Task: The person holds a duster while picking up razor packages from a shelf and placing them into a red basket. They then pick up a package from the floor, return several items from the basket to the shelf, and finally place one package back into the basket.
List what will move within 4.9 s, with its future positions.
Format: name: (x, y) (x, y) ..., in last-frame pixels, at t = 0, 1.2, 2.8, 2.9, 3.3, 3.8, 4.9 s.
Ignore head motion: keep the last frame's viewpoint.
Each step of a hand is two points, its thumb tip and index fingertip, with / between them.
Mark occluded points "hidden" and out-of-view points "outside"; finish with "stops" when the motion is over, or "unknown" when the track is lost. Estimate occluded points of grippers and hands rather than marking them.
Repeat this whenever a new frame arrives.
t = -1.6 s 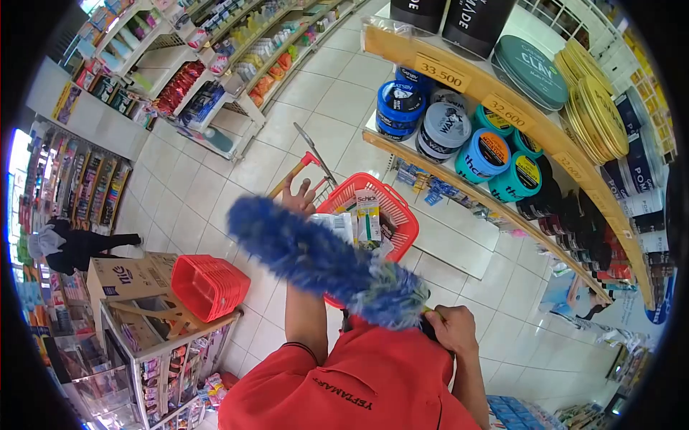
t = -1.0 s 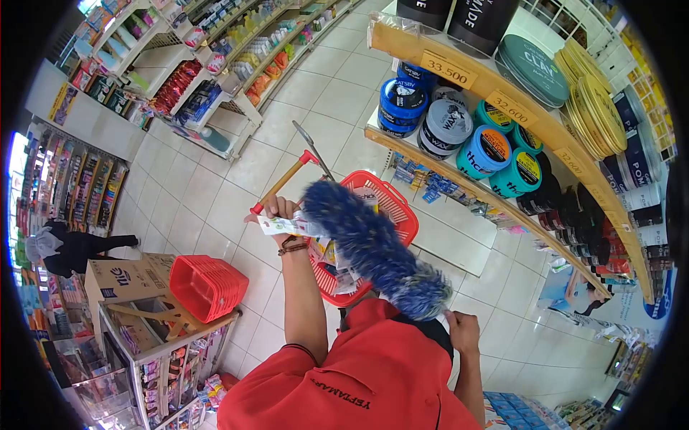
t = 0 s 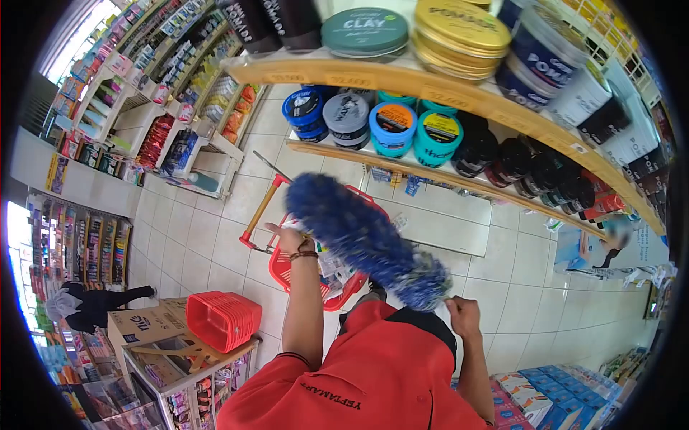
blue feather duster: (366, 241) (399, 230) (459, 245) (490, 257) (496, 293) (509, 307) (476, 286)
yellow and pink razor package: (295, 225) (341, 230) hidden (501, 243) (550, 242) (559, 223) hidden
left hand: (264, 223)/(292, 222) (315, 234)/(329, 217) (449, 230)/(459, 222) (474, 226)/(482, 224) (529, 217)/(530, 213) (539, 198)/(535, 189) (350, 255)/(339, 254)
right hand: (446, 300)/(453, 309) (471, 281)/(474, 291) (495, 307)/(490, 317) (498, 314)/(491, 323) (496, 341)/(486, 351) (493, 352)/(480, 362) (491, 325)/(491, 339)

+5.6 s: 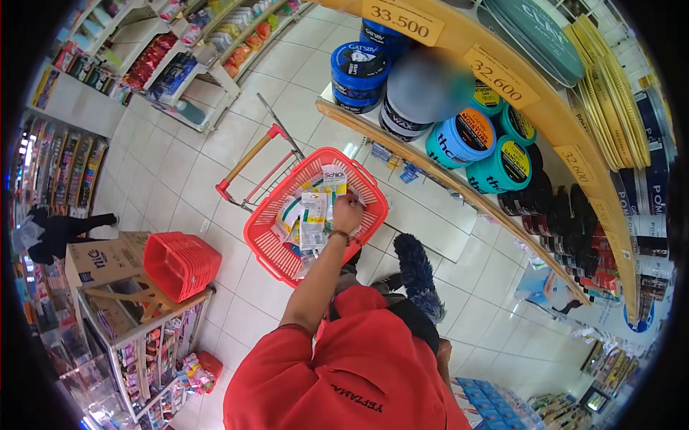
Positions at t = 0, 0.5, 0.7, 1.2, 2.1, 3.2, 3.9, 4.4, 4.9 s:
blue feather duster: (419, 278) (421, 298) (421, 294) (420, 284) (397, 199) (395, 204) (409, 238) (397, 245) (398, 258)
white and yellow Schick razor package: (335, 186) (335, 186) (335, 186) (335, 186) (335, 186) (335, 186) (291, 196) (282, 218) hidden
white and green razor package: hidden hidden hidden hidden (273, 246) (278, 213) hidden hidden hidden
left hand: (353, 201)/(349, 195) (359, 190)/(353, 185) (360, 184)/(359, 186) (359, 188)/(360, 185) (274, 242)/(276, 245) (283, 229)/(270, 213) (279, 203)/(281, 200) (311, 210)/(301, 200) (311, 212)/(308, 206)
right hand: (438, 333)/(435, 346) (419, 348)/(416, 357) (424, 350)/(421, 360) (431, 336)/(431, 349) (415, 268)/(416, 285) (408, 277)/(414, 290) (415, 302)/(417, 313) (412, 305)/(418, 314) (418, 310)/(422, 317)

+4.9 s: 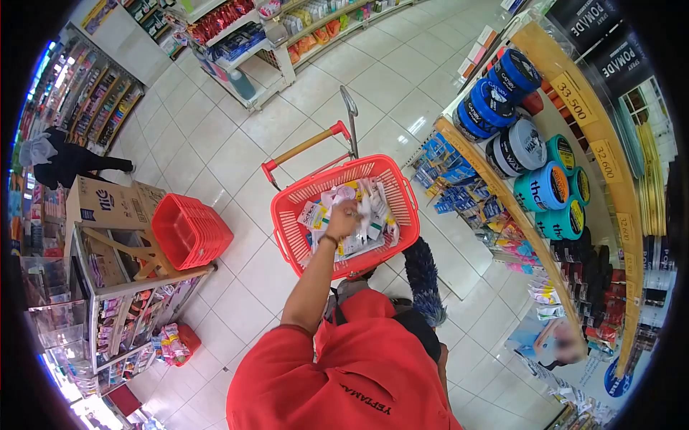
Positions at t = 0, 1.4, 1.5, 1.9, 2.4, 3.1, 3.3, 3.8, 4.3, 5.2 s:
blue feather duster: (423, 282) (425, 298) (426, 301) (429, 302) (446, 290) (434, 260) (438, 272) (409, 280) (442, 282) (397, 236)
yellow and pink razor package: hidden hidden hidden hidden (340, 203) (387, 251) (401, 265) (384, 258) (364, 249) (321, 250)
left hand: (361, 217)/(359, 211) (358, 233)/(356, 226) (342, 240)/(341, 236) (323, 214)/(313, 217) (333, 193)/(334, 195) (370, 235)/(379, 234) (381, 250)/(391, 244) (393, 270)/(412, 261) (318, 248)/(347, 223) (336, 230)/(339, 231)
right hand: (431, 335)/(432, 343) (425, 354)/(424, 360) (424, 356)/(422, 362) (427, 355)/(425, 360) (434, 357)/(428, 367) (451, 345)/(448, 350) (449, 345)/(447, 351) (441, 354)/(442, 354) (454, 353)/(454, 358) (451, 327)/(447, 333)

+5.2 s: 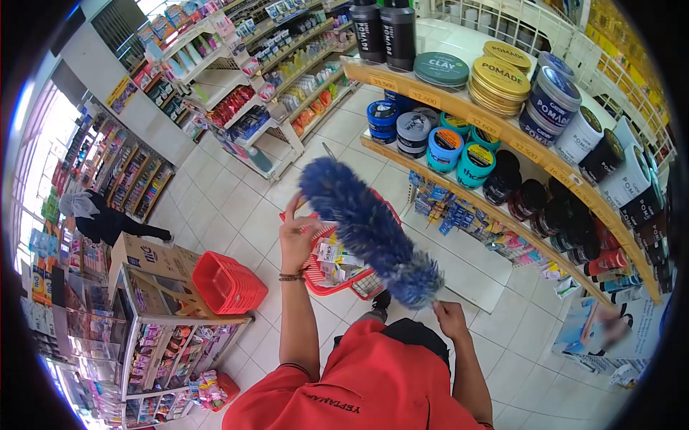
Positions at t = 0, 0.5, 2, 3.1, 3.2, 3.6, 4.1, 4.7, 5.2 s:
blue feather duster: (369, 232) (347, 235) (357, 235) (346, 253) (380, 260) (350, 243) (375, 232) (399, 238) (382, 248)
yellow and pink razor package: (305, 238) (287, 238) (302, 205) (281, 207) (286, 215) (280, 202) (317, 222) (320, 223) (329, 237)
left hand: (314, 224)/(315, 224) (268, 211)/(267, 201) (298, 200)/(314, 197) (271, 213)/(281, 199) (257, 216)/(266, 198) (271, 211)/(288, 195) (312, 216)/(315, 213) (302, 219)/(313, 207) (316, 232)/(325, 225)
right hand: (435, 303)/(439, 314) (427, 305)/(435, 314) (419, 299)/(429, 308) (424, 306)/(435, 309) (441, 310)/(451, 314) (421, 300)/(432, 306) (429, 302)/(435, 312) (439, 310)/(447, 318) (434, 313)/(444, 322)

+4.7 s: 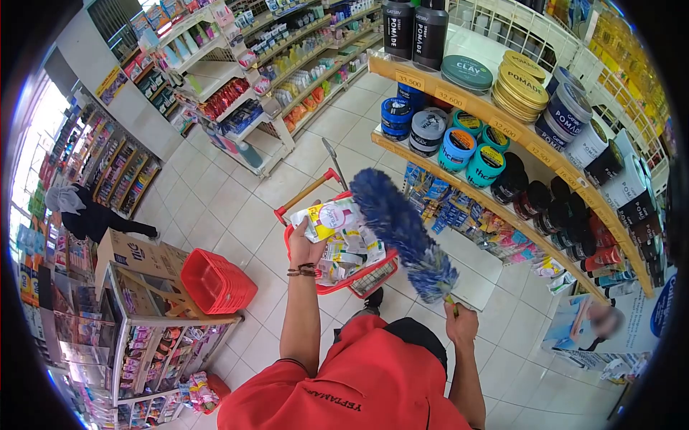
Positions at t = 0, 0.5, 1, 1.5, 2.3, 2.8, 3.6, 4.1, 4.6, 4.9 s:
blue feather duster: (404, 235) (387, 245) (376, 255) (408, 244) (354, 222) (370, 215) (373, 243) (457, 268) (499, 294) (511, 302)
yellow and pink razor package: (326, 219) (336, 234) (329, 217) (322, 200) (304, 219) (313, 218) (373, 230) (410, 237) (444, 248) (451, 248)
left hand: (307, 216)/(318, 203) (322, 228)/(330, 222) (312, 219)/(322, 208) (301, 206)/(315, 195) (286, 202)/(301, 193) (291, 196)/(300, 187) (339, 205)/(349, 201) (409, 226)/(422, 226) (467, 247)/(470, 245) (470, 248)/(474, 246)
right hand: (445, 306)/(452, 314) (441, 309)/(449, 318) (435, 312)/(444, 319) (446, 308)/(452, 317) (426, 281)/(433, 294) (429, 286)/(433, 297) (430, 303)/(433, 314) (469, 336)/(465, 350) (495, 356)/(487, 366) (501, 361)/(493, 372)

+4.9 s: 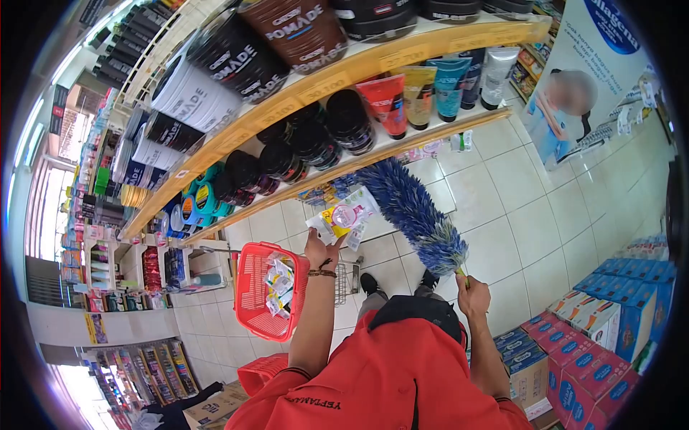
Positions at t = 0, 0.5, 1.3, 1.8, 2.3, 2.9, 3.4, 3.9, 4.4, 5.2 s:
blue feather duster: (412, 216) (400, 239) (400, 227) (463, 248) (457, 279) (463, 298) (444, 276) (448, 284) (436, 275) (422, 278)
yellow and pink razor package: (343, 216) (344, 217) (344, 219) (380, 193) (423, 140) (440, 186) (440, 186) (439, 196) (452, 182) hidden
left hand: (312, 227)/(321, 218) (330, 216)/(338, 210) (339, 212)/(351, 203) (384, 188)/(387, 184) (423, 132)/(420, 125) (415, 219)/(413, 216) (415, 228)/(417, 219) (426, 213)/(428, 202) (429, 175)/(432, 169) (376, 195)/(373, 193)
right hand: (459, 275)/(466, 287) (467, 283)/(475, 291) (467, 285)/(473, 296) (484, 300)/(484, 315) (471, 328)/(468, 341) (462, 340)/(457, 354) (436, 316)/(441, 321) (434, 320)/(438, 325) (426, 312)/(435, 316) (418, 314)/(426, 317)

